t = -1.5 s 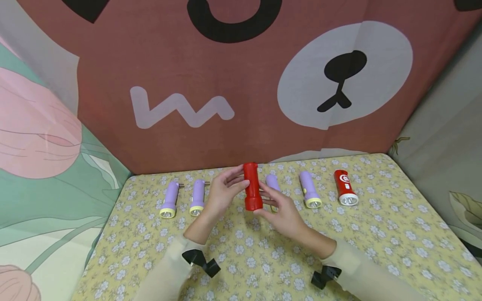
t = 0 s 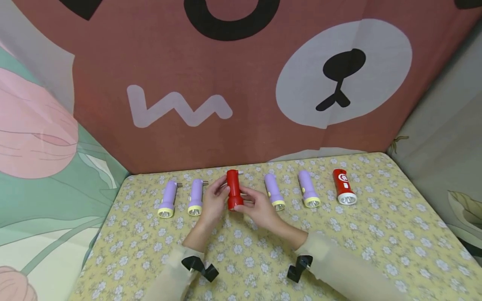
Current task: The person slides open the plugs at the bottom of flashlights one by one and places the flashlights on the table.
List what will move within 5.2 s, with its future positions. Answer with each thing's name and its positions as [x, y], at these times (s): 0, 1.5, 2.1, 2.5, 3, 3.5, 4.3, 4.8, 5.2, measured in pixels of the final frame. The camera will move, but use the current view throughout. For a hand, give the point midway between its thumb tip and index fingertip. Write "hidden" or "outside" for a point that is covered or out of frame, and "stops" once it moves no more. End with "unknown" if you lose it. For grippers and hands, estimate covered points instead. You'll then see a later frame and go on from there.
plain red flashlight: [234, 190] [226, 193] stops
left hand: [230, 181] [223, 186] [223, 186] [223, 186] [223, 186] [222, 185] [228, 180] [245, 177] [259, 176]
right hand: [236, 195] [229, 197] [229, 198] [229, 198] [229, 198] [230, 198] [242, 204] [262, 201] [275, 198]

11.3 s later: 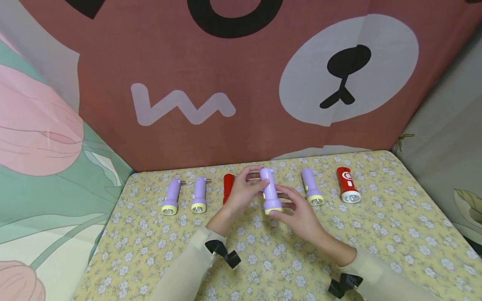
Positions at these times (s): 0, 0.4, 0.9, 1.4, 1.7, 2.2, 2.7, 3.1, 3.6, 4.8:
left hand: [268, 175] [270, 176] [273, 178] [274, 180] [275, 181] [278, 184] [275, 181] [274, 179] [277, 179] [278, 181]

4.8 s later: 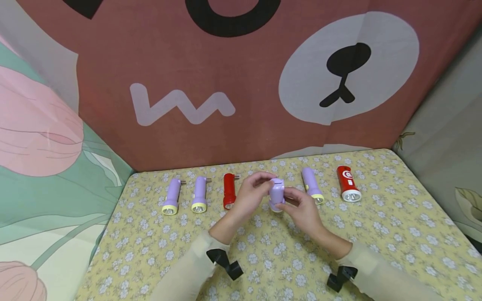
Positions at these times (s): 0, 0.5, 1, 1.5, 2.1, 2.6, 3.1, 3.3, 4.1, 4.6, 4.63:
left hand: [277, 180] [277, 182] [278, 182] [279, 183] [281, 183] [281, 180] [279, 180] [279, 180] [278, 177] [274, 171] [274, 171]

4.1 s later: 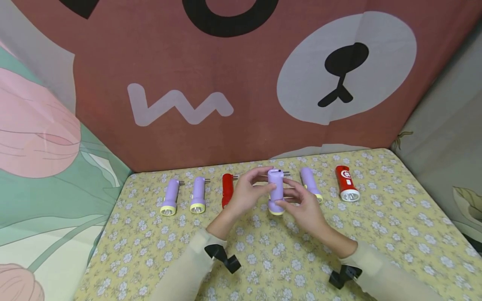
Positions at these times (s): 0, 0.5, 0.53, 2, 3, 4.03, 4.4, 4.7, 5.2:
purple flashlight with yellow rim: [276, 191] [272, 188] [272, 188] [268, 184] [263, 188] stops
left hand: [277, 177] [273, 171] [273, 171] [263, 175] [259, 180] stops
right hand: [281, 191] [281, 192] [281, 193] [273, 192] [268, 194] stops

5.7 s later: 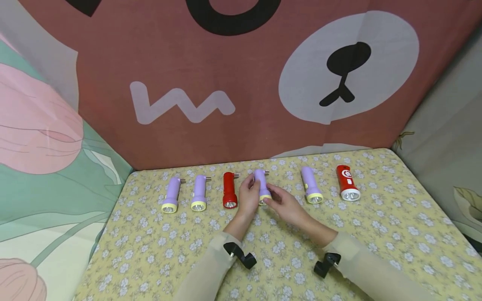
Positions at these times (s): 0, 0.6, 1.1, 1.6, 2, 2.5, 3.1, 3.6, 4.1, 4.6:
left hand: [258, 176] [260, 172] [277, 166] [296, 162] [300, 163] [303, 166] [309, 171] stops
right hand: [268, 191] [274, 197] [292, 194] [310, 190] [316, 187] stops

